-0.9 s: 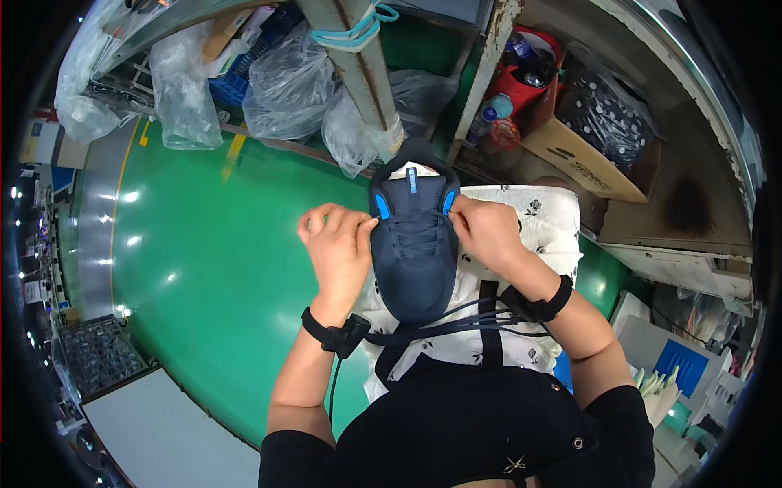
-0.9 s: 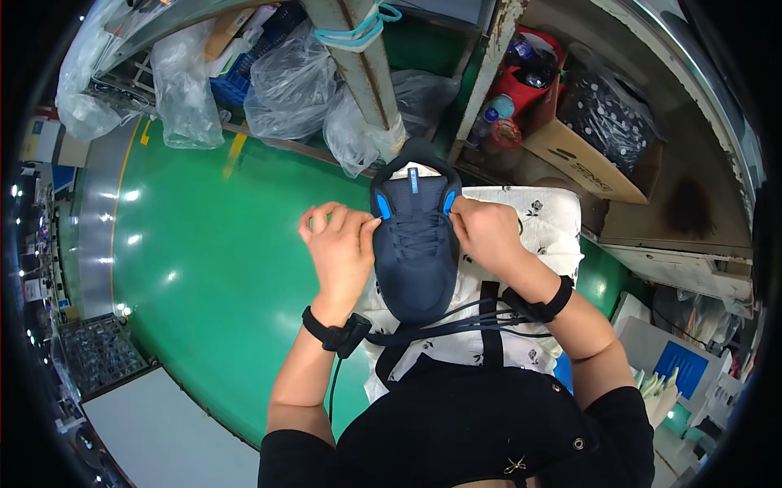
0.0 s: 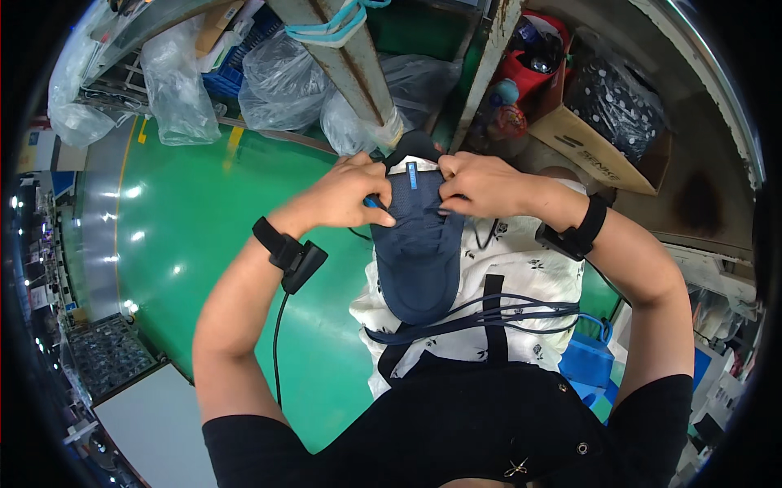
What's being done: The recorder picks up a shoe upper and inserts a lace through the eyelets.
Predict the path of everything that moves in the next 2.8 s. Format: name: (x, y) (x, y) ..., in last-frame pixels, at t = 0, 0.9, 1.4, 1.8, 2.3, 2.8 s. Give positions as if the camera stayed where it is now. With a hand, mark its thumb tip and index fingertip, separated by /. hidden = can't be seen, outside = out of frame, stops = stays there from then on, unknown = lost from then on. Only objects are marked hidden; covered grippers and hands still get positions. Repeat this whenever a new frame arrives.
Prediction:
navy shoelace: (417, 227) (435, 215) (416, 225) stops
left hand: (381, 222)/(383, 205) (418, 220)/(405, 180) (339, 205)/(338, 200) (367, 213)/(365, 211) (370, 210)/(364, 213) (382, 193)/(376, 173)
right hand: (450, 216)/(453, 204) (477, 182)/(465, 158) (474, 198)/(474, 201) (460, 199)/(467, 198) (457, 201)/(455, 182) (433, 198)/(437, 198)

